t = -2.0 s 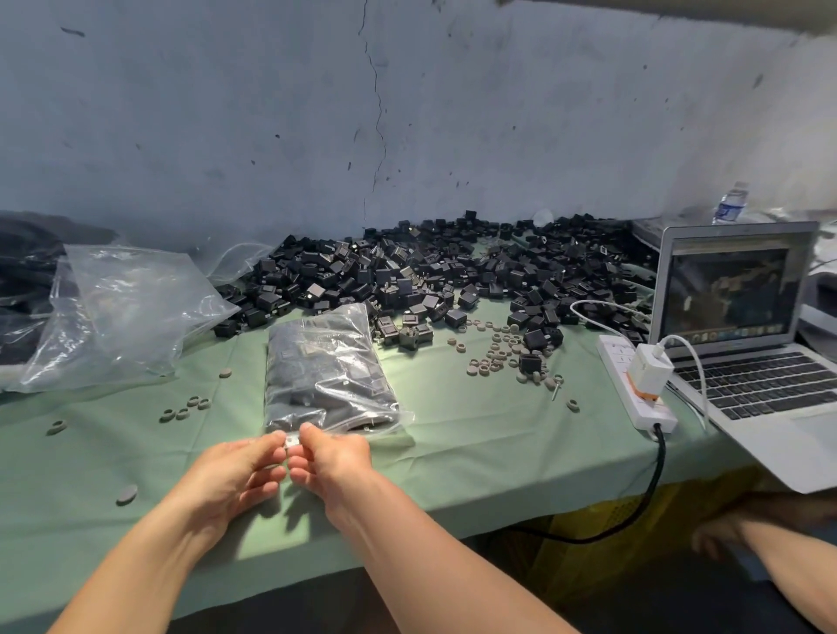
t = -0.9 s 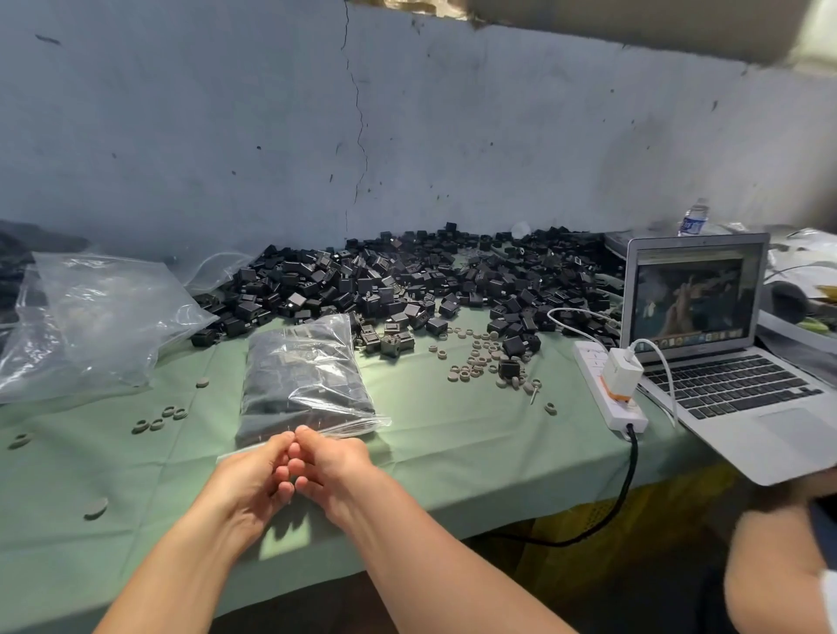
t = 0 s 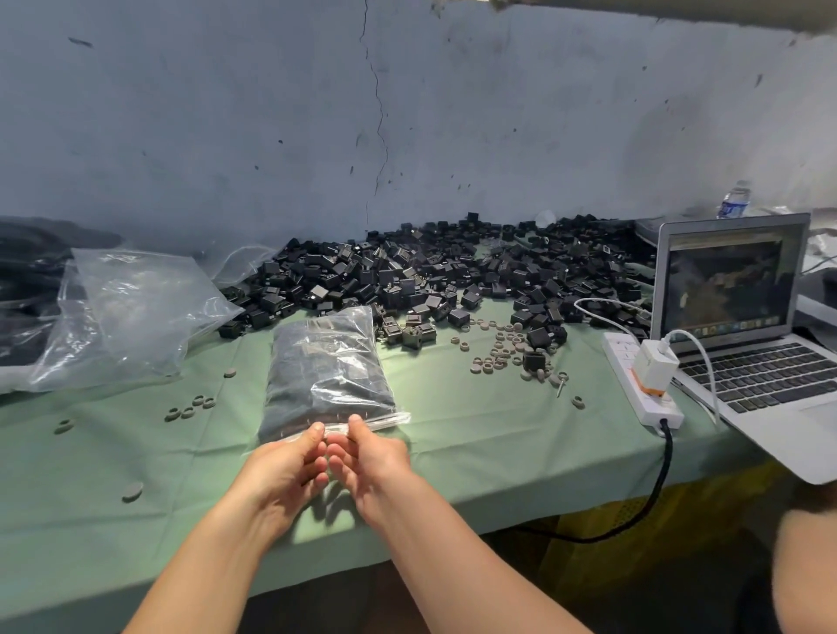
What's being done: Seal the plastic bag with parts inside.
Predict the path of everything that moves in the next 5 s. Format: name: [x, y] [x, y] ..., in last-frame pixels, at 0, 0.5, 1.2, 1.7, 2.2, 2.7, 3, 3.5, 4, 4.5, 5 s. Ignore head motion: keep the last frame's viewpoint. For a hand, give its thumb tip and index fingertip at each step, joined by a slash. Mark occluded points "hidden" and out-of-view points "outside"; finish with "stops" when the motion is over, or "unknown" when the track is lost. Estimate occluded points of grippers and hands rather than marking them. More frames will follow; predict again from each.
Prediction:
left hand: [326, 423]/[342, 437] [335, 425]/[344, 437] [331, 432]/[331, 438] [326, 438]/[334, 442] [330, 431]/[334, 442] [330, 435]/[329, 440] [335, 430]/[348, 441] [338, 429]/[349, 439] [337, 430]/[347, 443] [337, 434]/[336, 441] [372, 429]/[367, 438]
right hand: [345, 422]/[333, 440] [355, 425]/[340, 437] [348, 434]/[336, 442] [339, 428]/[327, 442] [327, 433]/[323, 441] [343, 426]/[334, 443] [343, 427]/[333, 441] [338, 427]/[334, 443] [348, 429]/[338, 440] [365, 427]/[355, 441] [366, 425]/[363, 448]

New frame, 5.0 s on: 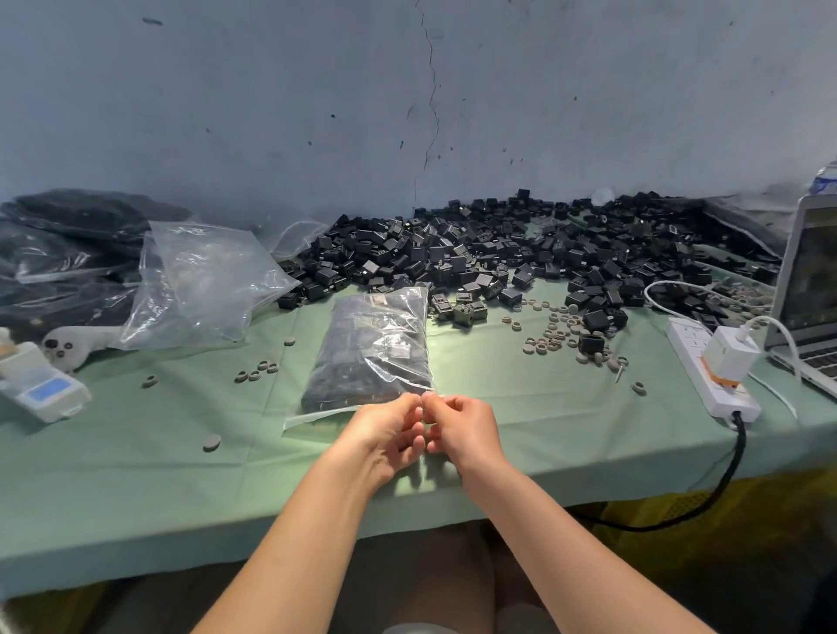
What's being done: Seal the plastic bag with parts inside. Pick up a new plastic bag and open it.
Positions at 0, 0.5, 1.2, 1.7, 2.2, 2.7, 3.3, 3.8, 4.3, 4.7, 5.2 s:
clear zip bag full of black parts: [373, 350] [372, 349] [377, 353] [379, 355] [367, 347] [311, 317] [109, 166] [77, 259] stops
new clear zip bag: [204, 282] [204, 282] [204, 282] [204, 282] [204, 282] [204, 282] [204, 282] [218, 271] [396, 329] [428, 373] [384, 366]
left hand: [428, 400]/[424, 408] [423, 392]/[430, 397] [332, 425]/[325, 424] [313, 425]/[319, 420] [295, 412]/[335, 431] [307, 334]/[338, 330] [53, 128]/[94, 150] [224, 291]/[224, 293] [258, 335]/[297, 304] [339, 392]/[343, 370] [328, 395]/[337, 383]
right hand: [422, 397]/[419, 417] [430, 392]/[427, 402] [449, 391]/[444, 401] [460, 384]/[451, 398] [446, 319]/[423, 350] [367, 192]/[339, 221] [329, 292]/[320, 300] [359, 322]/[346, 321] [431, 313]/[412, 311] [521, 318]/[461, 347] [347, 416]/[319, 462]

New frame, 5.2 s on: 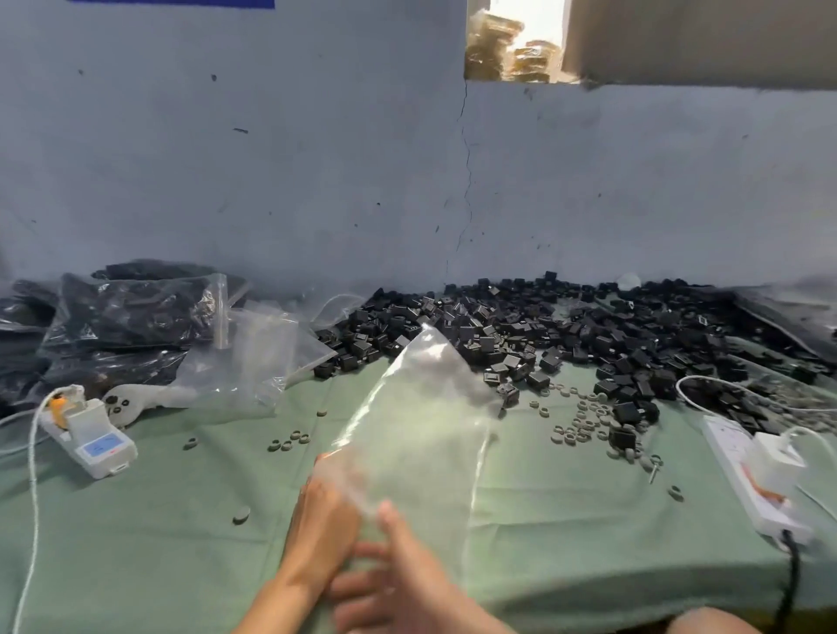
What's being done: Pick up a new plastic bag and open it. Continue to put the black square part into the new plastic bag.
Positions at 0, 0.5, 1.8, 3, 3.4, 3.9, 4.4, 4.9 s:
new clear zip bag: [416, 451] [345, 450] [508, 472] [527, 453] [521, 445] [501, 450] [478, 447] [474, 448]
handful of black square parts: hidden hidden [429, 381] [447, 373] [426, 377] [339, 391] [365, 410] [372, 420]
left hand: [359, 474]/[368, 462] [226, 446]/[290, 453] [441, 389]/[436, 369] [467, 379]/[458, 365] [439, 381]/[434, 364] [336, 367]/[346, 368] [353, 379]/[378, 381] [370, 389]/[370, 388]
right hand: [377, 500]/[347, 546] [445, 377]/[427, 400] [409, 443]/[417, 424] [432, 434]/[440, 442] [427, 423]/[436, 428] [405, 409]/[415, 425] [396, 405]/[391, 422] [403, 398]/[397, 391]

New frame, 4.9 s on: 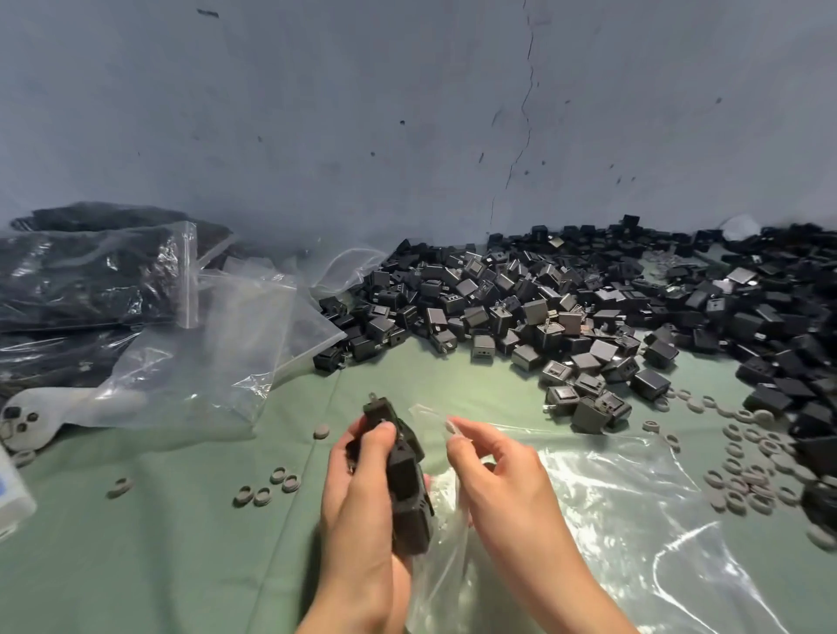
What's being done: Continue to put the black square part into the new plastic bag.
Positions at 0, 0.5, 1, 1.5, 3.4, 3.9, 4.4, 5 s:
new clear zip bag: [582, 539] [582, 558] [568, 547] [569, 553] [572, 547] [573, 549] [582, 556] [546, 547]
handful of black square parts: [396, 477] [437, 519] [455, 552] [472, 564] [473, 540] [477, 539] [486, 541] [475, 535]
left hand: [392, 422]/[392, 416] [378, 443]/[417, 411] [415, 492]/[439, 480] [462, 529]/[490, 497] [460, 471]/[463, 450] [461, 472]/[462, 481] [469, 483]/[465, 446] [481, 542]/[470, 503]
right hand: [449, 435]/[438, 418] [462, 418]/[436, 394] [490, 464]/[468, 438] [496, 470]/[456, 447] [493, 468]/[469, 438] [498, 465]/[472, 438] [502, 469]/[483, 481] [488, 476]/[474, 484]

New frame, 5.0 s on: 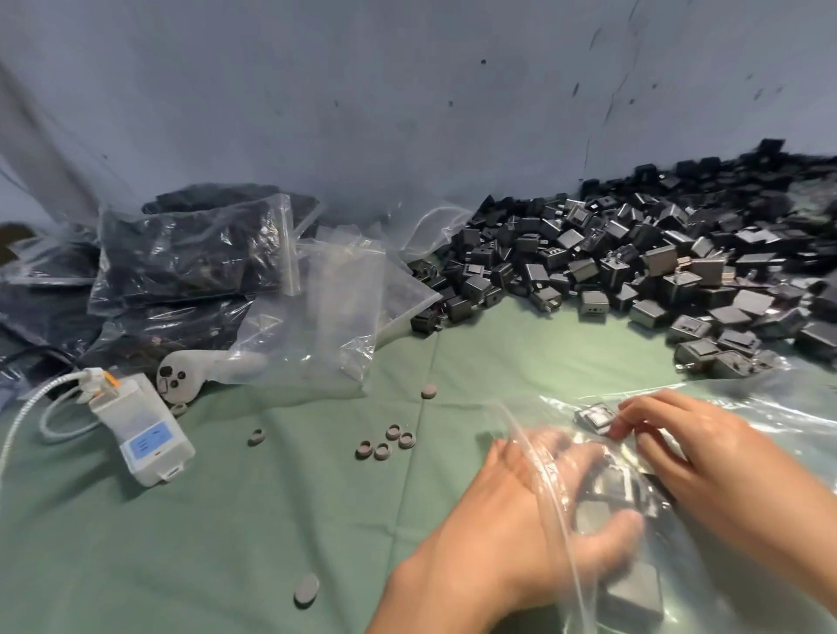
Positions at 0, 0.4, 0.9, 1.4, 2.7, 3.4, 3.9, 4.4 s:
new clear zip bag: [706, 523] [715, 518] [737, 518] [734, 521] [738, 519] [749, 524] [743, 526] [739, 525]
handful of black square parts: [620, 503] [627, 501] [634, 505] [628, 503] [637, 503] [627, 500] [627, 487] [632, 491]
left hand: [634, 511]/[610, 469] [636, 486]/[604, 460] [602, 461]/[611, 429] [636, 472]/[606, 442] [689, 531]/[646, 481] [653, 521]/[646, 475] [656, 498]/[617, 503] [651, 495]/[623, 475]
right hand: [628, 442]/[613, 449] [635, 436]/[609, 426] [616, 431]/[585, 407] [620, 432]/[602, 413] [621, 430]/[598, 410] [636, 411]/[611, 398] [639, 413]/[615, 399] [639, 421]/[614, 402]

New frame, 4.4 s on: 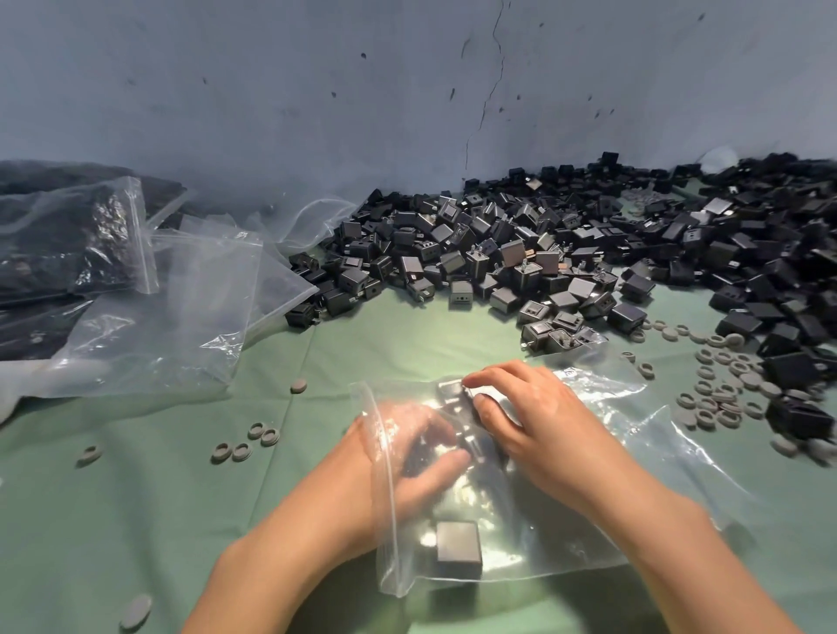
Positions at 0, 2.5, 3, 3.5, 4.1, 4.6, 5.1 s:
new clear zip bag: [543, 473] [553, 464] [561, 450] [512, 479] [463, 477] [462, 485] [456, 497]
handful of black square parts: [466, 457] hidden hidden [601, 444] [583, 438] [590, 450] [590, 464]
right hand: [476, 395]/[460, 380] [355, 410]/[349, 421] [354, 410]/[341, 431] [567, 312]/[543, 294] [584, 365]/[558, 336] [577, 377]/[559, 337] [571, 384]/[554, 345]

